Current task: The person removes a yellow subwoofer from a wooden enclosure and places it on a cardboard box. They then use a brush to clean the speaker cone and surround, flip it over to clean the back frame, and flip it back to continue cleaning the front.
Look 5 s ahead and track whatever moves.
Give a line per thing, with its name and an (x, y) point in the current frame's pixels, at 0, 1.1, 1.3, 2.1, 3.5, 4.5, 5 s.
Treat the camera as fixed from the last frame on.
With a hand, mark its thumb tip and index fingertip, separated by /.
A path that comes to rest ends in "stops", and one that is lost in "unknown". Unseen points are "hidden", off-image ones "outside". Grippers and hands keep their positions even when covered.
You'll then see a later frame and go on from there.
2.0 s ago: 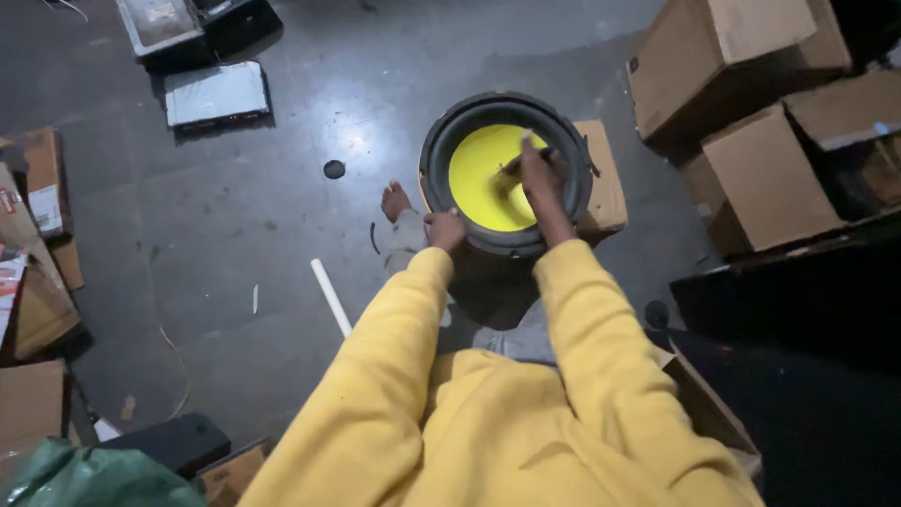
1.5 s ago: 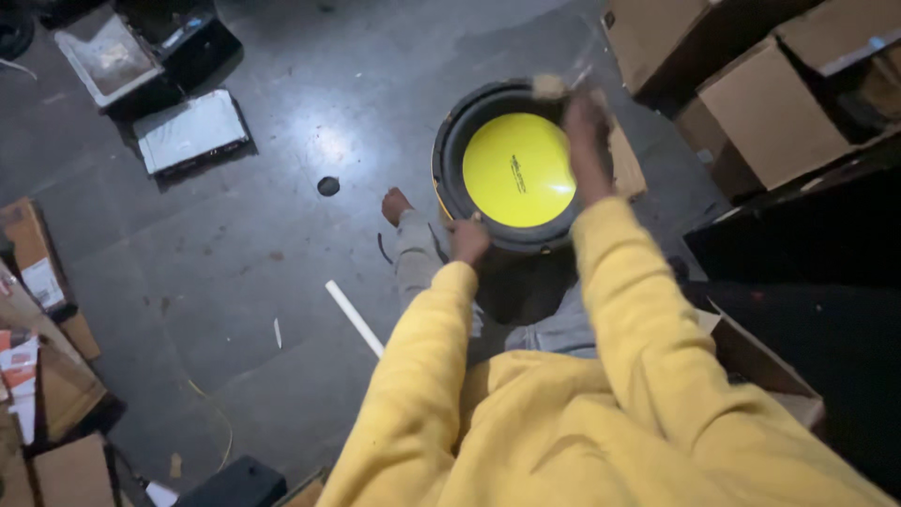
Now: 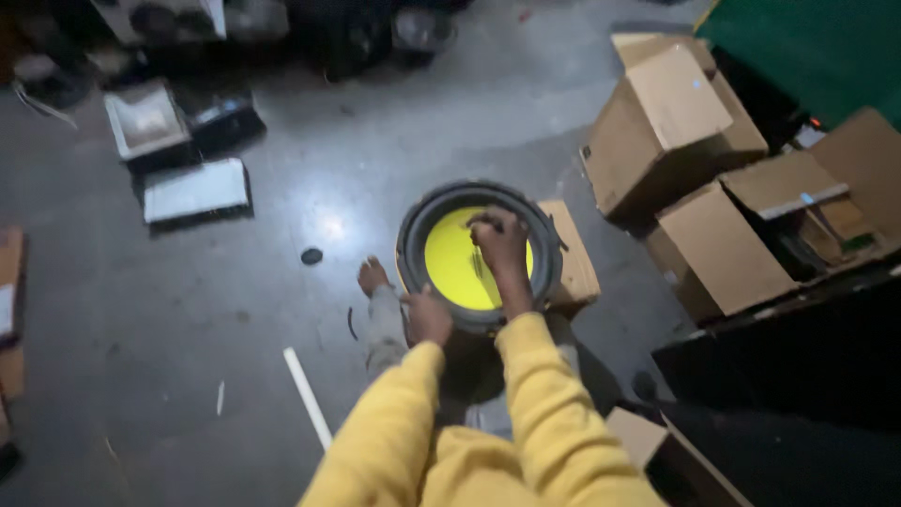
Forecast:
paintbrush with black handle: (479, 246) (481, 266) (511, 230) (527, 228) (526, 275) (423, 207) (427, 184)
left hand: (430, 286)/(403, 298) (449, 294)/(409, 307) (447, 291)/(405, 308) (450, 290)/(418, 301) (451, 288)/(414, 274) (427, 205)/(429, 189) (429, 191)/(431, 186)
right hand: (477, 220)/(474, 219) (492, 247)/(488, 251) (504, 244)/(509, 230) (525, 240)/(524, 235) (546, 224)/(541, 232) (485, 293)/(492, 292) (486, 290)/(493, 290)

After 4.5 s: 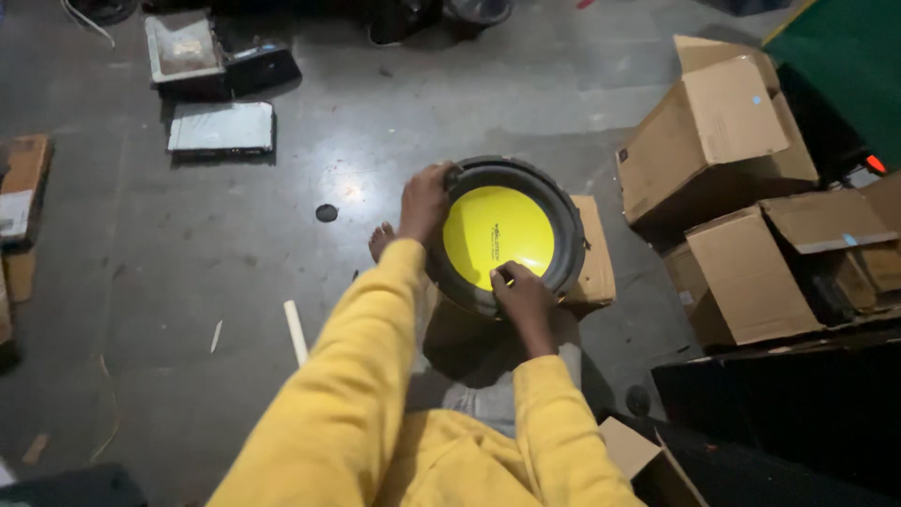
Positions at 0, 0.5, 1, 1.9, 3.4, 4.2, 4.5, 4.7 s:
paintbrush with black handle: (448, 175) (455, 153) (485, 133) (467, 174) (560, 294) (544, 305) (570, 294) (551, 292)
left hand: (452, 173)/(457, 157) (457, 160)/(459, 156) (499, 146)/(482, 149) (476, 176)/(474, 167) (504, 308)/(506, 284) (514, 314)/(512, 275) (512, 299)/(512, 273) (501, 294)/(509, 270)
right hand: (496, 276)/(504, 277) (498, 273)/(505, 274) (502, 281)/(510, 278) (501, 280)/(507, 276) (584, 251)/(584, 259) (583, 269)/(575, 277) (571, 284)/(578, 290) (591, 295)/(578, 297)

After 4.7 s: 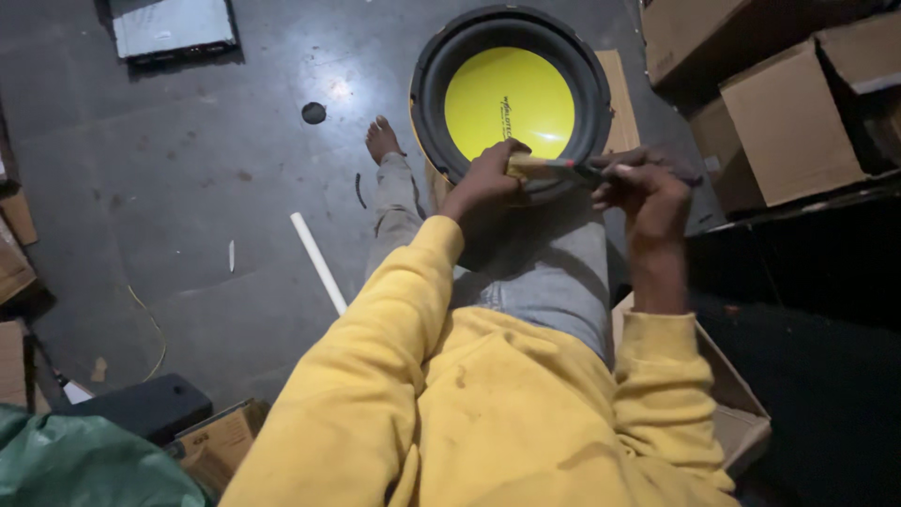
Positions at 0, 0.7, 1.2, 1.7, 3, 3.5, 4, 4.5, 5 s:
paintbrush with black handle: (577, 169) (557, 94) (667, 108) (648, 60) (619, 37) (628, 18) (481, 26) (471, 91) (493, 123)
left hand: (517, 180)/(524, 152) (518, 214)/(515, 164) (526, 180)/(521, 165) stops
right hand: (624, 167)/(608, 171) (567, 86)/(557, 98) (709, 51)/(679, 83) (687, 17)/(668, 37) (644, 24)/(630, 25) outside/(647, 5) (512, 5)/(500, 18) (497, 69)/(486, 89) (491, 118)/(492, 122)

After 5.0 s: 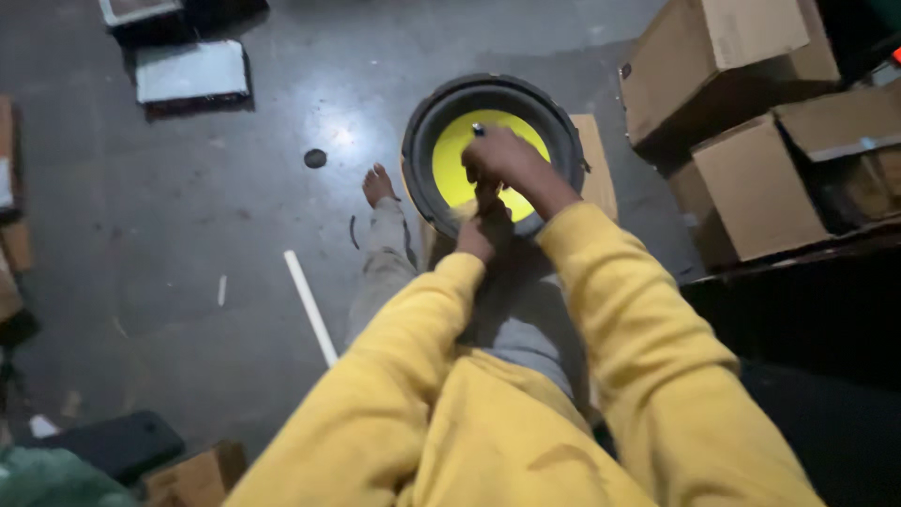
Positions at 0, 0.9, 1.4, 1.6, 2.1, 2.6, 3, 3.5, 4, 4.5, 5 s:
yellow subwoofer: (493, 158) (494, 161) (496, 118) (500, 111) (512, 107) (469, 129) (488, 107) (454, 163) (440, 112) (423, 143) (467, 119)
paintbrush with black handle: (476, 176) (640, 214) (498, 266) (482, 269) (482, 239) (481, 208) (539, 89) (445, 181) (523, 81) (469, 95) (510, 142)
left hand: (507, 223)/(506, 215) (505, 235)/(508, 215) (531, 141)/(517, 127) (540, 111)/(523, 89) (585, 100)/(571, 80) (505, 111)/(492, 102) (400, 113)/(402, 104) (437, 193)/(440, 198) (436, 119)/(393, 94) (395, 138)/(367, 114) (433, 138)/(404, 83)
right hand: (474, 172)/(476, 176) (706, 216)/(683, 222) (531, 211)/(518, 214) (529, 212)/(504, 213) (510, 194)/(503, 190) (497, 172)/(494, 166) (529, 94)/(541, 76) (431, 169)/(427, 162) (505, 65)/(520, 68) (407, 116)/(417, 104) (478, 146)/(498, 136)

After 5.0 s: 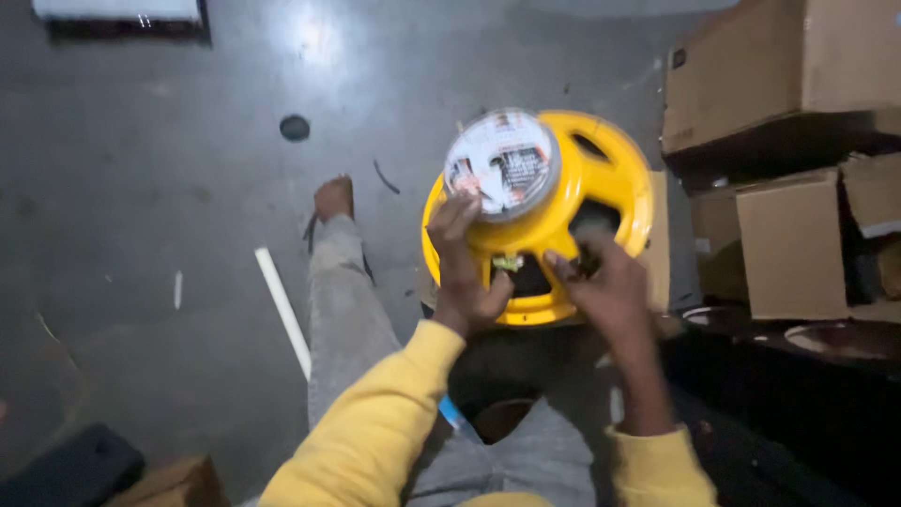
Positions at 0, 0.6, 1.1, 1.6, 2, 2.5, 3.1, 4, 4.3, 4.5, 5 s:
yellow subwoofer: (535, 211) (518, 248) (510, 238) (517, 264) stops
paintbrush with black handle: (591, 265) (610, 356) (586, 409) (608, 403) (631, 398) (670, 388) (566, 384) (511, 380) (508, 379) (536, 381) (509, 418)
left hand: (499, 267)/(475, 204) (536, 217)/(504, 180) (502, 157)/(507, 150) (767, 398)/(755, 383) (685, 416)/(683, 394) (435, 323)/(427, 320) (442, 338)/(431, 335) (505, 300)/(501, 299) (465, 278)/(470, 275) (432, 294)/(419, 291) (435, 307)/(425, 311)
right hand: (548, 261)/(574, 246) (625, 298)/(622, 291) (622, 364)/(619, 354) (631, 365)/(622, 359) (673, 395)/(643, 372) (647, 377)/(644, 353) (572, 406)/(572, 382) (527, 371)/(524, 368) (522, 372)/(520, 369) (548, 381)/(553, 365) (512, 407)/(514, 393)

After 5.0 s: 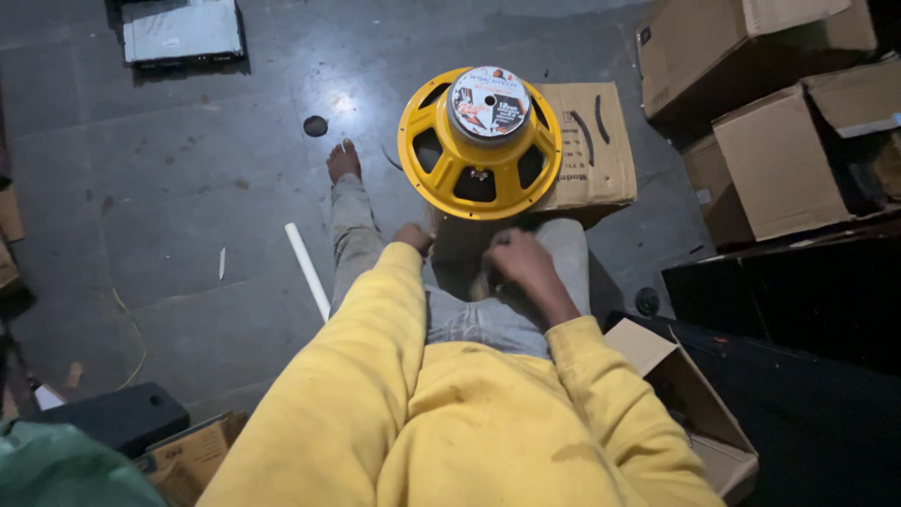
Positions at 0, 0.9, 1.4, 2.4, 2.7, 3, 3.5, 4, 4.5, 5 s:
paintbrush with black handle: (489, 270) (501, 185) (475, 255) (512, 214) (488, 208) (526, 204) (517, 212) (465, 189) (468, 179) (477, 186)
right hand: (488, 255)/(492, 253) (502, 217)/(505, 199) (474, 253)/(478, 250) (528, 213)/(519, 221) (506, 204)/(497, 215) (504, 210)/(514, 207) (500, 208)/(509, 212) (463, 192)/(459, 197) (458, 195)/(465, 175) (475, 199)/(486, 195)

